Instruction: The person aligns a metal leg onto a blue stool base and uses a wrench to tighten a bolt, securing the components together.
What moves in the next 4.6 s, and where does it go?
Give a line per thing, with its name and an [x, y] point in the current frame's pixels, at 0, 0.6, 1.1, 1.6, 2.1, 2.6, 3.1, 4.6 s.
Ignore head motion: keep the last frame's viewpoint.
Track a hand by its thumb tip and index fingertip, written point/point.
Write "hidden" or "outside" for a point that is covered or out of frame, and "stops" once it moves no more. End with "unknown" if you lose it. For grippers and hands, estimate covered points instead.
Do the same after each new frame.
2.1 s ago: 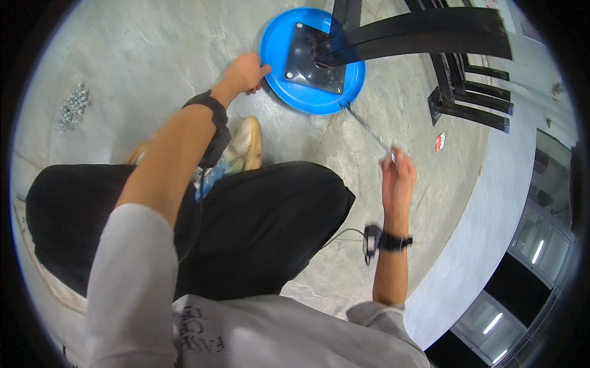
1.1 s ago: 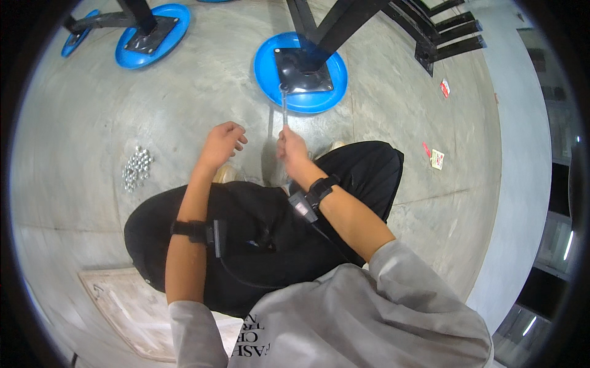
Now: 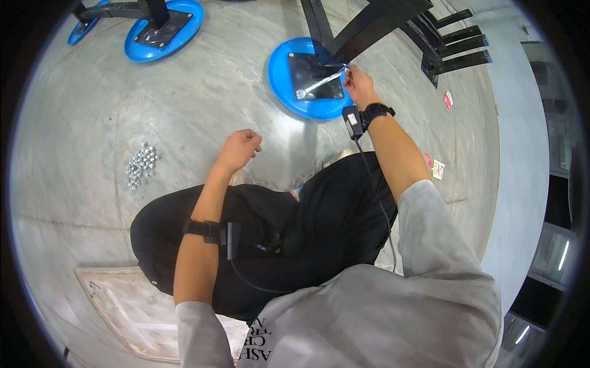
silver wrench: [323, 82] [310, 115] [295, 119] [287, 121] [297, 117] [298, 118] [329, 105] [306, 116]
left hand: [260, 137]/[260, 144] [259, 139]/[259, 144] [267, 142]/[267, 146] [268, 156]/[267, 160] [261, 151]/[259, 153] [264, 151]/[261, 154] [263, 147]/[262, 151] [259, 152]/[257, 156]
right hand: [352, 68]/[350, 72] [328, 130]/[323, 128] [296, 144]/[294, 138] [281, 140]/[277, 134] [295, 137]/[288, 135] [299, 137]/[292, 135] [344, 108]/[345, 112] [316, 132]/[312, 128]

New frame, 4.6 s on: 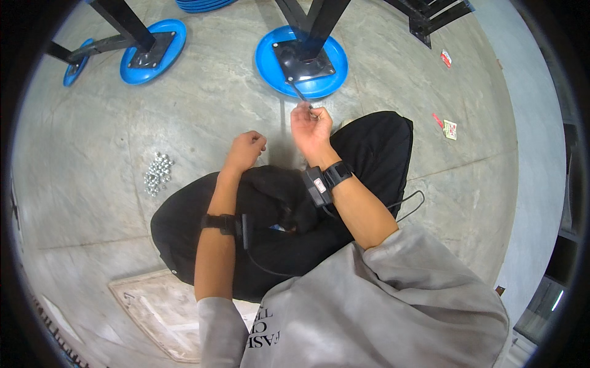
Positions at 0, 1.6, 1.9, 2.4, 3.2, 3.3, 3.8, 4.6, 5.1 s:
silver wrench: [301, 96] [293, 99] [293, 100] [304, 98] [320, 64] [329, 62] hidden hidden hidden
left hand: [264, 139]/[264, 144] [262, 142]/[261, 146] [262, 142]/[261, 146] [261, 140]/[261, 144] [265, 137]/[264, 140] [270, 129]/[268, 129] [282, 87]/[279, 80] [283, 79]/[272, 82] [276, 77]/[264, 82]
right hand: [313, 109]/[309, 106] [298, 113]/[301, 129] [296, 113]/[300, 129] [316, 109]/[317, 117] [333, 46]/[337, 56] [341, 43]/[345, 55] [321, 54]/[322, 66] [313, 57]/[312, 66] [308, 52]/[310, 63]

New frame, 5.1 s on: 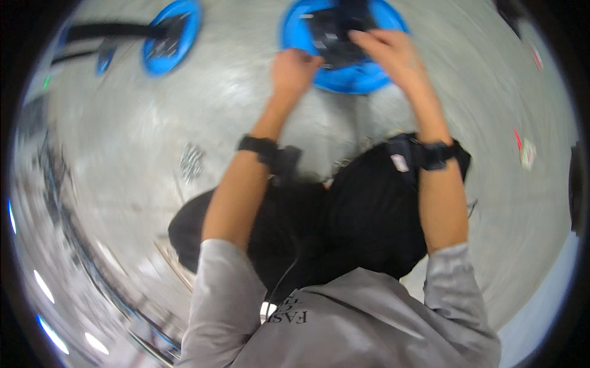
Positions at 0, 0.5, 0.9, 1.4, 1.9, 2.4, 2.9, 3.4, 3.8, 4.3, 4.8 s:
silver wrench: hidden hidden [373, 73] [383, 75] [372, 77] [394, 69] [368, 71] [343, 86] [335, 88] [350, 89] [315, 77]
round blue stool seat: [345, 44] [345, 44] [345, 44] [345, 44] [345, 44] [345, 44] [345, 44] [355, 50] [358, 51] [360, 59] [357, 60]
left hand: [322, 66]/[309, 71] [209, 124]/[210, 121] [194, 125]/[194, 122] [189, 147]/[188, 146] [191, 125]/[192, 123] [186, 147]/[187, 145] [194, 119]/[192, 115] [303, 63]/[296, 70] [311, 69]/[307, 79] [320, 80]/[315, 87] [314, 73]/[317, 86]
right hand: [358, 42]/[365, 55] [367, 43]/[386, 59] [369, 43]/[390, 62] [377, 50]/[402, 68] [377, 63]/[383, 65] [404, 48]/[402, 56] [395, 56]/[388, 54] [370, 102]/[376, 109] [351, 102]/[354, 110] [366, 107]/[361, 116] [311, 93]/[303, 91]

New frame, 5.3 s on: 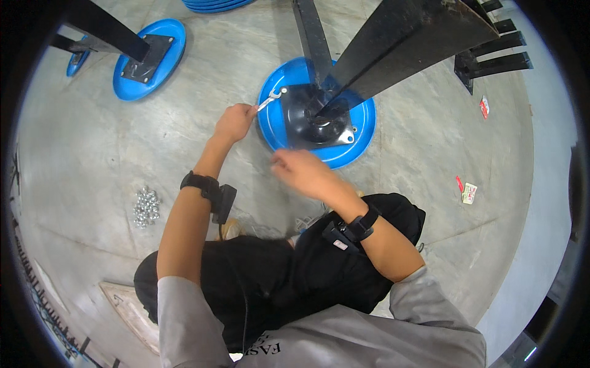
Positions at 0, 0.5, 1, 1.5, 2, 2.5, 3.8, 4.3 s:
left hand: [257, 106]/[250, 117] [260, 103]/[247, 115] [263, 105]/[253, 114] [265, 99]/[248, 120] [258, 98]/[240, 117] [258, 110]/[241, 114] [262, 132]/[236, 119] [264, 134]/[235, 119]
right hand: [278, 171]/[278, 164] [271, 195]/[274, 187] [273, 194]/[277, 188] [273, 195]/[278, 190] [270, 202]/[275, 195] [298, 167]/[305, 166] [317, 129]/[341, 102] [356, 88]/[356, 76]

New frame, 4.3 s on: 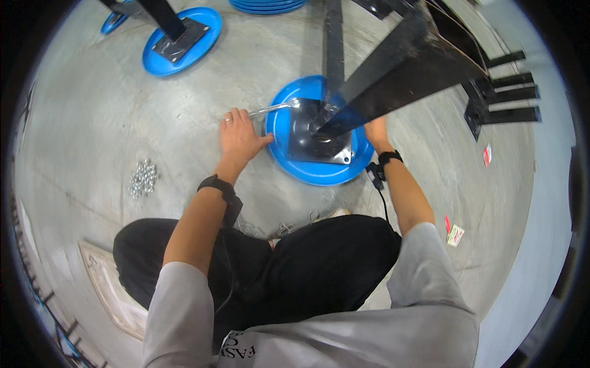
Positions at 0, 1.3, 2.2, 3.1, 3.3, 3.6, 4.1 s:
silver wrench: [267, 109] [262, 106] [267, 124] [267, 126] [272, 127] [275, 128] [279, 129]
round blue stool seat: [320, 131] [315, 127] [323, 148] [322, 153] stops
left hand: [267, 135]/[244, 115] [263, 127]/[240, 115] [270, 144]/[246, 127] [275, 110]/[272, 110] [278, 124]/[286, 102] [276, 142]/[292, 111] [272, 135]/[291, 107]
right hand: [363, 110]/[366, 98] [365, 104]/[366, 104] [358, 110]/[358, 105] [349, 105]/[352, 105] [352, 110]/[357, 108] [354, 112]/[359, 112] [356, 114]/[362, 115]

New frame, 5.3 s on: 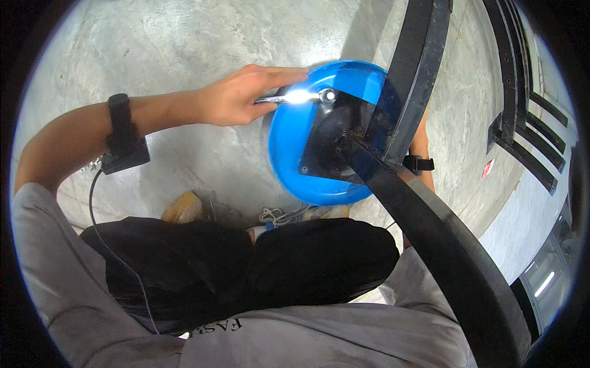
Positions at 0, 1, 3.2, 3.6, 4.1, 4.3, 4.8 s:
silver wrench: [289, 98] [262, 85] [294, 93] stops
round blue stool seat: [336, 133] [335, 126] stops
left hand: [280, 103]/[311, 76] [232, 92]/[232, 85] [286, 105]/[291, 94] [290, 96]/[279, 87] [290, 102]/[271, 99] [283, 105]/[267, 97] [288, 95]/[267, 102]

